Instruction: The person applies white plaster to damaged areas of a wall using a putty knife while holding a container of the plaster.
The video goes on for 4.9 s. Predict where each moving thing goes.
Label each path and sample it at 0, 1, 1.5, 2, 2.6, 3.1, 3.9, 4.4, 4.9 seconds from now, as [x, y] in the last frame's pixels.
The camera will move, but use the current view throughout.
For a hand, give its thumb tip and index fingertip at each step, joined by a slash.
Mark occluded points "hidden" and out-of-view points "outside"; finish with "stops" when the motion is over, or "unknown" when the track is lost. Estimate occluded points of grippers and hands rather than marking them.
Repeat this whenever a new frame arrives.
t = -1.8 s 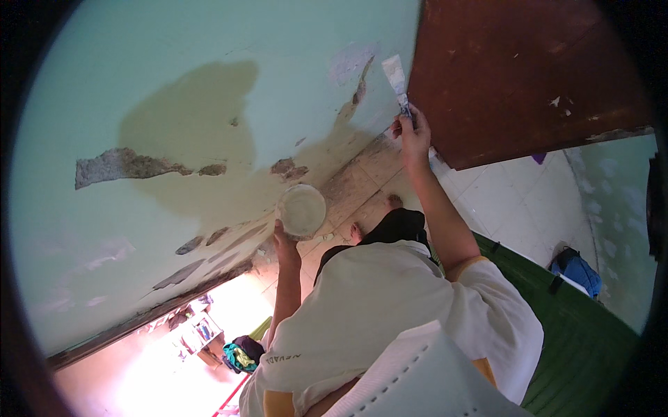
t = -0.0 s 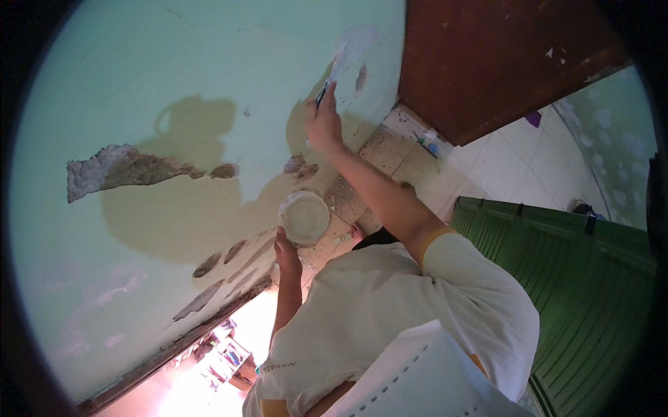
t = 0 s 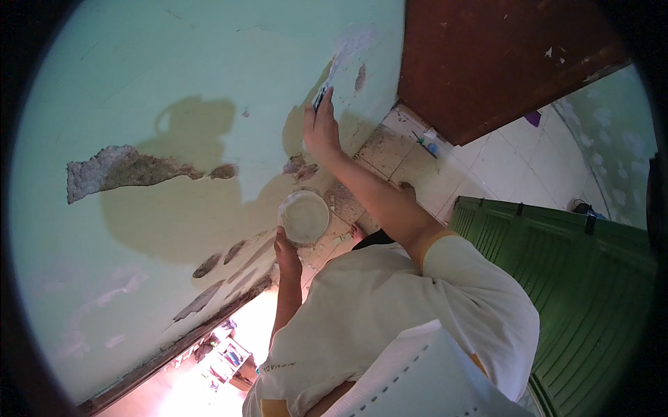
putty knife with dark handle: [328, 80] [331, 94] [338, 88] [359, 56] [369, 58] [373, 72] [372, 55] [368, 58] [373, 56]
round white plaster container: [305, 217] [306, 218] [308, 215] [316, 206] [313, 211] [320, 202] [322, 200] stops
left hand: [277, 228]/[288, 220] [278, 230]/[288, 220] [281, 226]/[292, 217] [289, 215]/[298, 208] [286, 221]/[298, 214] [291, 213]/[302, 205] [295, 212]/[304, 206] stops
right hand: [313, 106]/[336, 89] [324, 123]/[341, 100] [345, 101]/[341, 96] [347, 69]/[365, 59] [362, 72]/[369, 66] [371, 87]/[367, 83] [371, 66]/[371, 64] [351, 72]/[372, 61] [357, 68]/[371, 60]

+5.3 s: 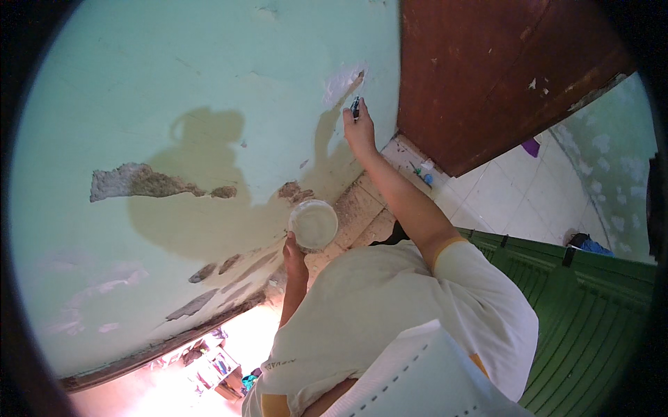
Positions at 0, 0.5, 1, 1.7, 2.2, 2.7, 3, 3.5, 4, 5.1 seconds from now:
putty knife with dark handle: [358, 97] [358, 103] [368, 94] [348, 100] [351, 104] [347, 106] [349, 115] [338, 131] [340, 106] [335, 108]
right hand: [344, 111]/[361, 100] [345, 121]/[364, 106] [357, 108]/[366, 102] [336, 119]/[355, 104] [338, 123]/[358, 108] [333, 126]/[353, 112] [335, 135]/[353, 118] [332, 152]/[343, 138] [328, 124]/[348, 109] [318, 124]/[336, 109]

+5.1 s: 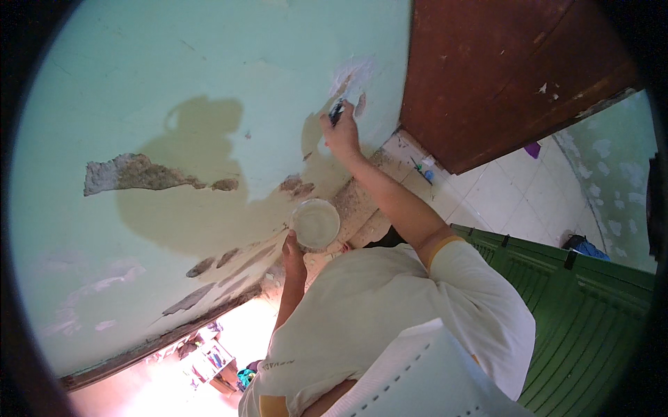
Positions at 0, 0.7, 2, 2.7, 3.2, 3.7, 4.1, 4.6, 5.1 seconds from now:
putty knife with dark handle: [341, 101] [361, 108] [323, 99] [327, 110] [404, 80] [411, 35] [405, 24] [413, 27] [415, 23]
round white plaster container: [315, 224] [308, 227] [315, 222] [315, 220] [314, 216] [316, 211] [321, 207] [325, 205] [320, 210]
left hand: [287, 232]/[299, 229] [283, 238]/[291, 231] [288, 230]/[299, 226] [288, 229]/[299, 223] [288, 224]/[299, 219] [290, 220]/[298, 215] [296, 217]/[305, 212] [299, 213]/[308, 209] [296, 220]/[306, 215]
right hand: [324, 117]/[343, 102] [369, 107]/[366, 112] [313, 119]/[328, 100] [334, 134]/[337, 118] [408, 99]/[404, 88] [411, 50]/[409, 43] [409, 38]/[406, 33] [413, 40]/[410, 36] [415, 35]/[412, 31]

